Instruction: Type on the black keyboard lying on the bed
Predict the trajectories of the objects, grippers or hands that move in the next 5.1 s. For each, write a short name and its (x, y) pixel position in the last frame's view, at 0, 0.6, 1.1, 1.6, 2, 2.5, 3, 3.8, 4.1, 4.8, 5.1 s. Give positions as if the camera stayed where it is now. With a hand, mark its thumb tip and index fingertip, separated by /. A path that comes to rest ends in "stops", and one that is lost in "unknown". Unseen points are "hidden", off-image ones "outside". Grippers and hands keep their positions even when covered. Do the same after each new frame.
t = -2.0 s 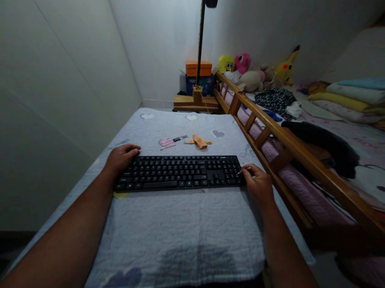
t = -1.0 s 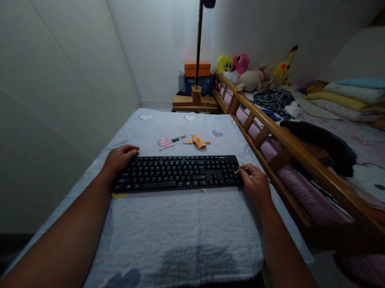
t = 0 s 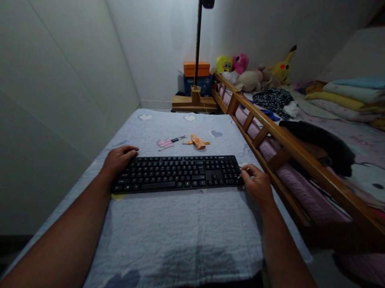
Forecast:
small white-tipped cleaning swab: (240, 175) (239, 172) (242, 170) (244, 171) (246, 173) (245, 171) (247, 176) (248, 179) (245, 180) (249, 178) (248, 178)
right hand: (242, 171)/(241, 175) (242, 170)/(240, 171) (246, 169)/(243, 170) (247, 169)/(245, 171) (249, 169)/(247, 172) (248, 169)/(245, 171) (249, 173)/(246, 176) (251, 175)/(249, 178) (246, 175)/(245, 179) (251, 174)/(249, 177) (250, 175)/(248, 178)

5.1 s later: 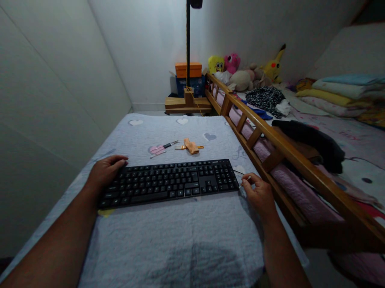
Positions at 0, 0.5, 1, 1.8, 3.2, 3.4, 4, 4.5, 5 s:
small white-tipped cleaning swab: (242, 184) (236, 186) (234, 172) (230, 170) (231, 171) (230, 171) (227, 170) (230, 172) (231, 175)
right hand: (244, 181)/(242, 184) (238, 181)/(237, 184) (233, 175)/(232, 178) (232, 166)/(230, 169) (233, 168)/(232, 171) (233, 167)/(231, 170) (230, 168)/(228, 170) (233, 168)/(232, 170) (233, 171)/(232, 174)

